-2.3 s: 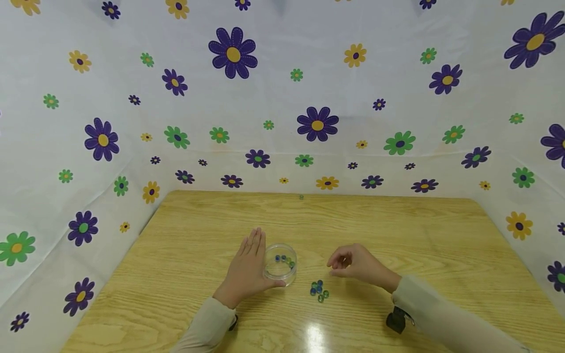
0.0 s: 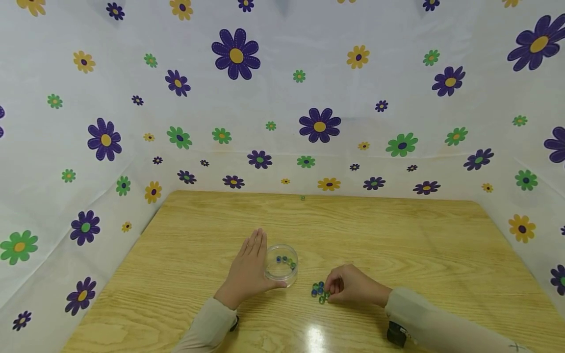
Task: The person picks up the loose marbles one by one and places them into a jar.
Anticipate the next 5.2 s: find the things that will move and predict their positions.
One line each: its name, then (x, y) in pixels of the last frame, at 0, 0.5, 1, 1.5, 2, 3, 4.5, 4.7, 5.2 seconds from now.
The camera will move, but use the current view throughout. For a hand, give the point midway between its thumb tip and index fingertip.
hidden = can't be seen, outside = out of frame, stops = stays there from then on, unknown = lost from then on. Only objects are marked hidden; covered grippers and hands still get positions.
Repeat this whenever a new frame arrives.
green glass marble: (328, 295) (328, 295) (329, 284) (323, 266) (308, 253) (286, 262) hidden hidden hidden
right hand: (316, 290) (316, 291) (318, 278) (310, 262) (296, 250) (277, 259) (304, 266) (310, 269) (317, 280)

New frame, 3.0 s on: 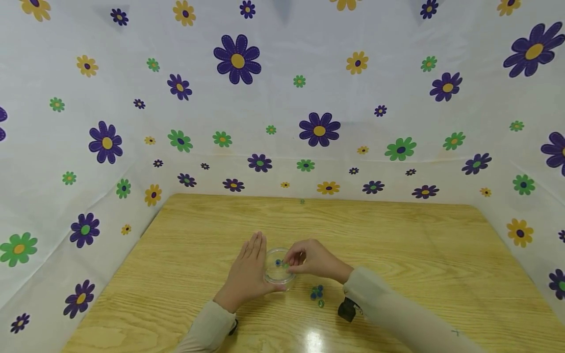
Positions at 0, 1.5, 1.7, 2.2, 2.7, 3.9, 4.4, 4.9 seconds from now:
right hand: (277, 262) (304, 269) (309, 272) (317, 284) (316, 291) (310, 298) (314, 300) (317, 299)

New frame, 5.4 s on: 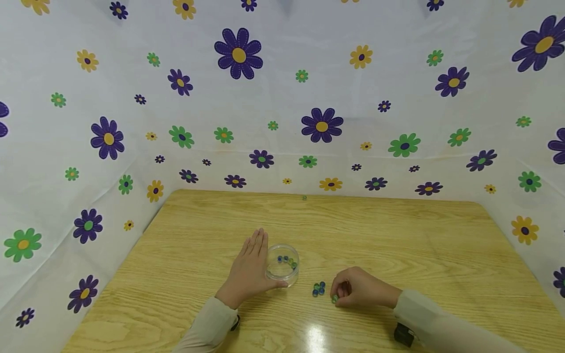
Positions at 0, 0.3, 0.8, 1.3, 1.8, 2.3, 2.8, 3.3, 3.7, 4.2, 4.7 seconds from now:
green glass marble: (335, 298) (335, 296) (335, 286) (337, 271) (331, 261) (314, 252) (299, 255) (293, 260) (291, 262) (289, 263) (283, 263)
right hand: (322, 294) (322, 291) (323, 282) (323, 267) (318, 257) (303, 249) (289, 251) (283, 256) (281, 259) (280, 260) (288, 258)

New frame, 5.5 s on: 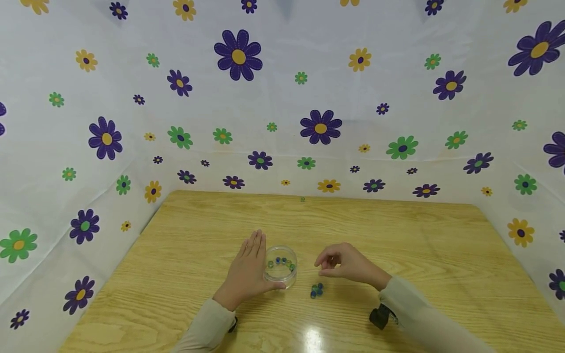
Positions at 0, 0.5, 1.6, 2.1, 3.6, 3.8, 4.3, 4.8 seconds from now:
blue glass marble: (320, 285) (320, 285) (320, 285) (320, 285) (321, 285) (322, 285) (329, 282) (336, 267)
right hand: (307, 264) (313, 269) (308, 279) (308, 281) (310, 281) (310, 281) (317, 278) (324, 264)

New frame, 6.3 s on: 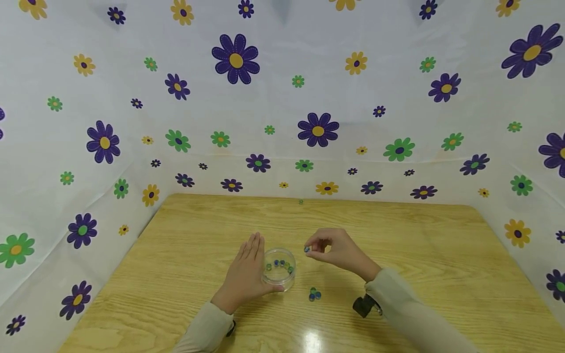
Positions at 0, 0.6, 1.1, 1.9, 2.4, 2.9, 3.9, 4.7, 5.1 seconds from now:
blue glass marble: (307, 249) (293, 253) (288, 260) (286, 265) (280, 266) (273, 267) stops
right hand: (296, 247) (282, 251) (278, 256) (277, 261) (278, 260) (287, 259) (309, 276) (308, 285) (307, 287)

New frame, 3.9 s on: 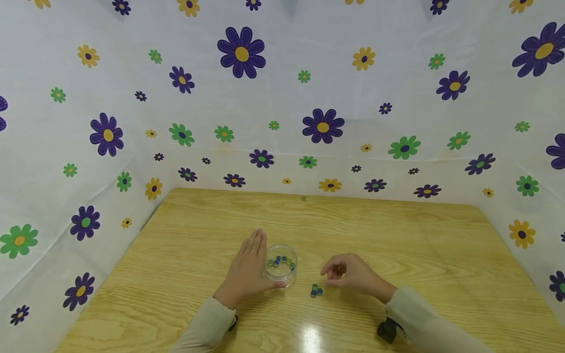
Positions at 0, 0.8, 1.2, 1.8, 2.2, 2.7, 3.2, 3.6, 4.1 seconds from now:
right hand: (312, 273) (310, 282) (309, 284) (309, 287) (308, 287) (309, 286) (310, 286) (311, 286) (314, 281)

